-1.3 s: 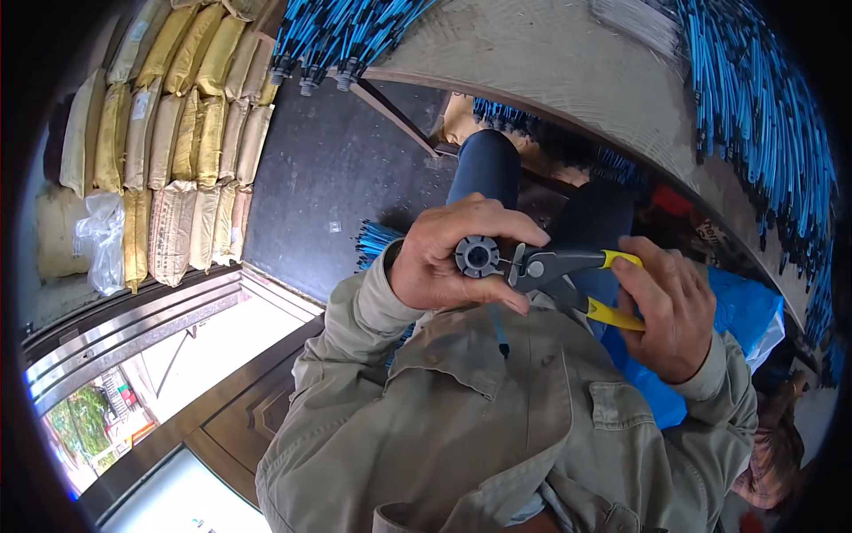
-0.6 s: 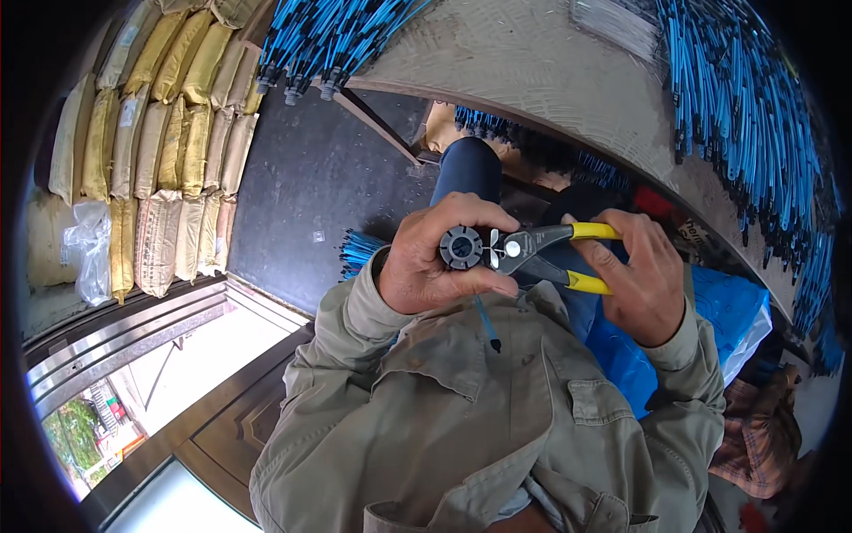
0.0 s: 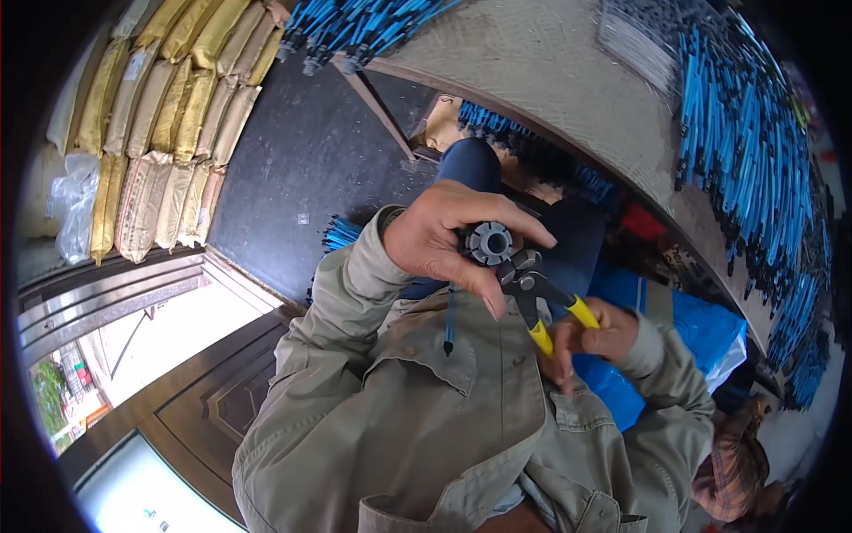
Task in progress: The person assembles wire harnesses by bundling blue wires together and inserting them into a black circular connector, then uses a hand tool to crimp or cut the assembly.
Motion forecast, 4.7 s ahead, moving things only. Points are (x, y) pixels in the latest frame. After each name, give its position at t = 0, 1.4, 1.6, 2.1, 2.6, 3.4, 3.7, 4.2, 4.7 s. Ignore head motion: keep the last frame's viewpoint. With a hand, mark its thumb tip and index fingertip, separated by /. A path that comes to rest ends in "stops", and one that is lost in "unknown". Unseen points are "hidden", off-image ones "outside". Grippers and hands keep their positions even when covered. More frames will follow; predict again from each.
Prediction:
yellow-handled cutting pliers: (543, 301) (550, 249) (583, 245) (551, 261) (550, 281) (555, 281) (548, 261) (539, 250) (576, 259)
bundle of blue ribs with round hub: (485, 248) (452, 252) (451, 249) (448, 249) (443, 258) (445, 247) (451, 246) (460, 236) (463, 242)
left hand: (487, 322)/(537, 229) (493, 258)/(486, 238) (490, 259)/(486, 236) (492, 266)/(486, 238) (479, 323)/(505, 242) (472, 318)/(497, 232) (493, 308)/(503, 227) (508, 298)/(507, 218) (496, 306)/(507, 225)
right hand: (585, 341)/(564, 373) (577, 231)/(576, 223) (607, 207)/(606, 208) (588, 261)/(610, 246) (566, 338)/(584, 264) (593, 343)/(570, 280) (584, 290)/(576, 248) (576, 271)/(579, 249) (598, 300)/(611, 273)

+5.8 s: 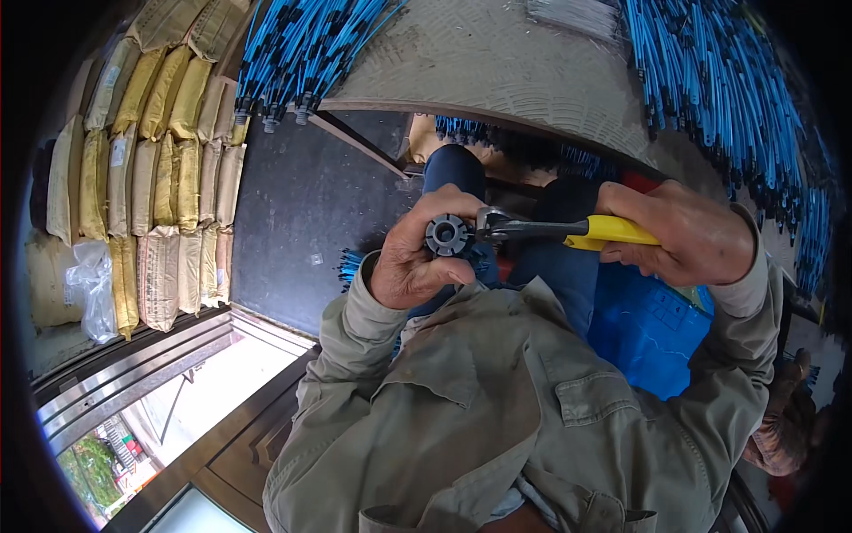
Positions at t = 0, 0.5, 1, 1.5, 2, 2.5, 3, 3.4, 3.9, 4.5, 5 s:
yellow-handled cutting pliers: (566, 232) (573, 136) (572, 82) stops
bundle of blue ribs with round hub: (451, 240) (402, 213) (416, 253) (437, 264) (457, 276) (483, 291) (475, 285) (478, 287) (480, 277) (488, 288) (469, 279)
left hand: (468, 297)/(477, 210) (363, 201)/(394, 139) (298, 204)/(318, 182) (392, 206)/(422, 199) (428, 262)/(450, 228) (418, 306)/(458, 269) (396, 235)/(425, 241) (373, 198)/(392, 202) (472, 249)/(476, 231) (479, 271)/(486, 252) (471, 274)/(461, 254)
right hand: (608, 260)/(611, 233) (595, 161)/(607, 136) (461, 233)/(436, 168) (454, 267)/(434, 242) (482, 301)/(480, 267) (524, 311)/(506, 277) (592, 316)/(533, 291) (528, 353)/(534, 327) (500, 274)/(508, 257) (499, 260)/(510, 242) (463, 264)/(462, 206)

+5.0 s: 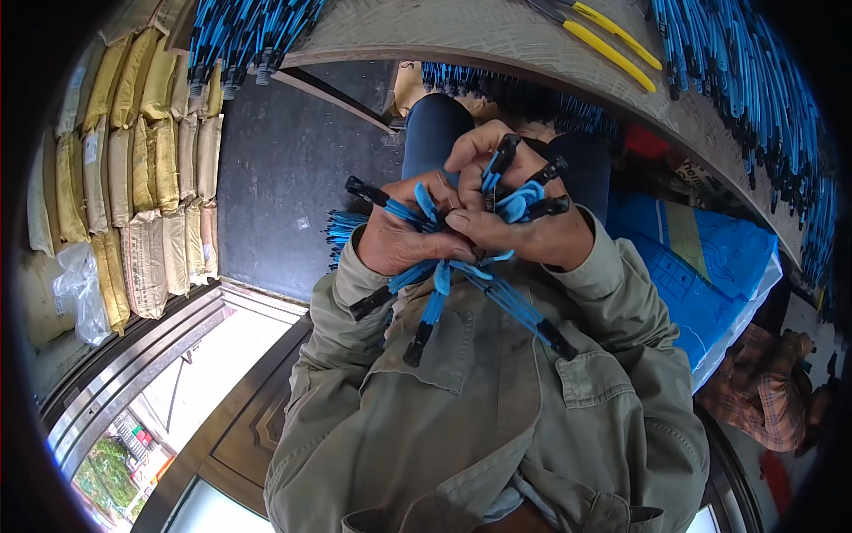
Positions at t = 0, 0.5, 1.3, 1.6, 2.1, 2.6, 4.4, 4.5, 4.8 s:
bundle of blue ribs with round hub: (463, 253) (459, 254) (418, 279) (413, 286) (440, 278) (441, 291) (479, 248) (479, 247) (496, 251)
left hand: (465, 246)/(453, 223) (449, 259)/(444, 249) (388, 279)/(417, 253) (389, 302)/(419, 282) (392, 339)/(427, 325) (454, 310)/(457, 300) (481, 227)/(483, 224) (482, 227)/(483, 225) (494, 233)/(491, 226)
right hand: (457, 238)/(453, 167) (463, 277)/(451, 156) (463, 224)/(419, 185) (477, 229)/(460, 217) (503, 193)/(493, 195) (478, 245)/(477, 232) (485, 270)/(487, 193) (486, 272)/(491, 190) (498, 278)/(503, 196)

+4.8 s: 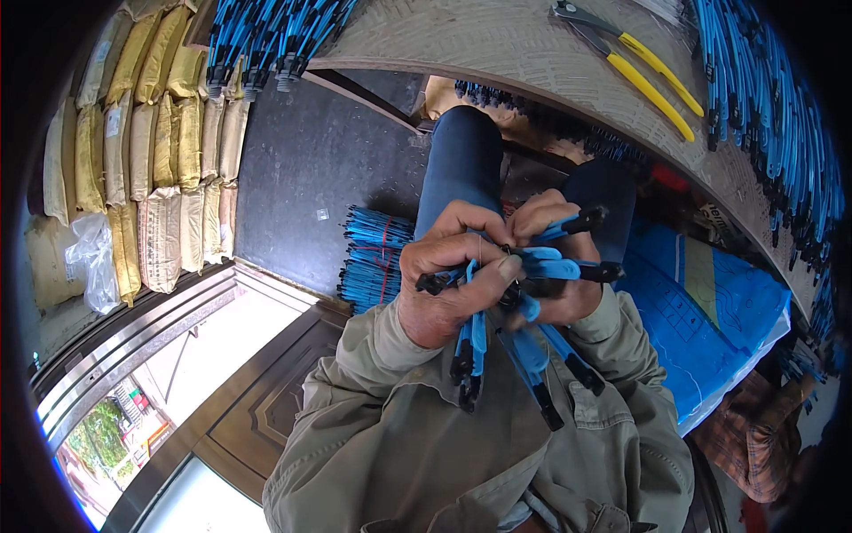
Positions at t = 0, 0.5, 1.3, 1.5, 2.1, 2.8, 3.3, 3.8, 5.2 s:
bundle of blue ribs with round hub: (509, 293) (514, 288) (506, 273) (481, 291) (520, 233) (492, 273) (503, 258) (479, 233) (510, 311)
left hand: (508, 274)/(507, 268) (507, 288)/(503, 276) (492, 279)/(501, 265) (462, 282)/(472, 271) (490, 200)/(522, 163) (464, 267)/(497, 241) (485, 283)/(511, 249) (466, 267)/(489, 224) (503, 315)/(528, 266)
right hand: (507, 319)/(522, 239) (510, 302)/(522, 247) (538, 236)/(545, 239) (500, 288)/(515, 273) (545, 208)/(550, 195) (505, 270)/(526, 244) (531, 296)/(520, 218) unknown

